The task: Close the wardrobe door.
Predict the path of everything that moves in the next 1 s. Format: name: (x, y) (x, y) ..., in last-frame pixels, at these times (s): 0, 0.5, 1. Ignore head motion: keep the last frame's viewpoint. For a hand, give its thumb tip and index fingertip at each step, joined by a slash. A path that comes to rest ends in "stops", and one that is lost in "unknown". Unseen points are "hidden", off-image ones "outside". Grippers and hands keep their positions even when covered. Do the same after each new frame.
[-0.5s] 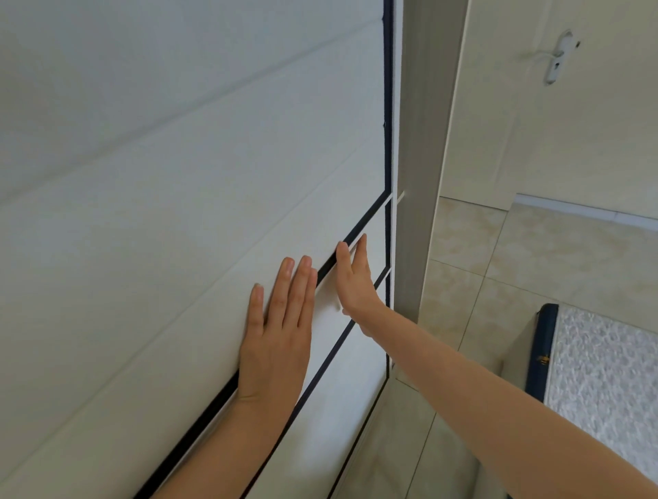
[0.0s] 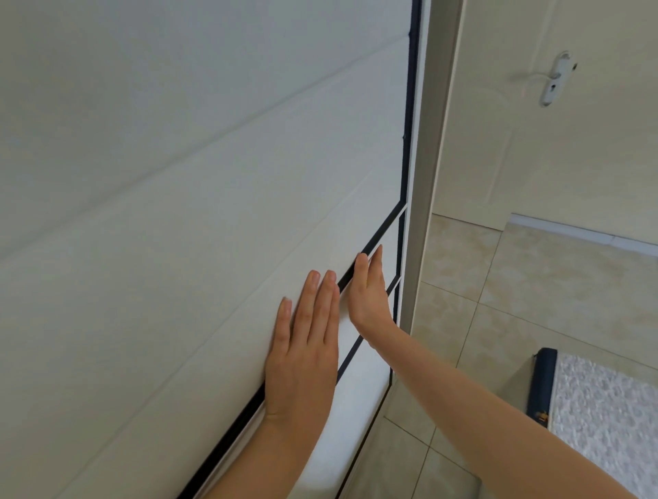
white sliding wardrobe door with black trim: (252, 262) (296, 215) (290, 217)
left hand: (324, 333)/(333, 277) (365, 275)/(371, 221) (352, 289)/(357, 230)
right hand: (364, 253)/(379, 243) (396, 212)/(406, 207) (394, 213)/(406, 206)

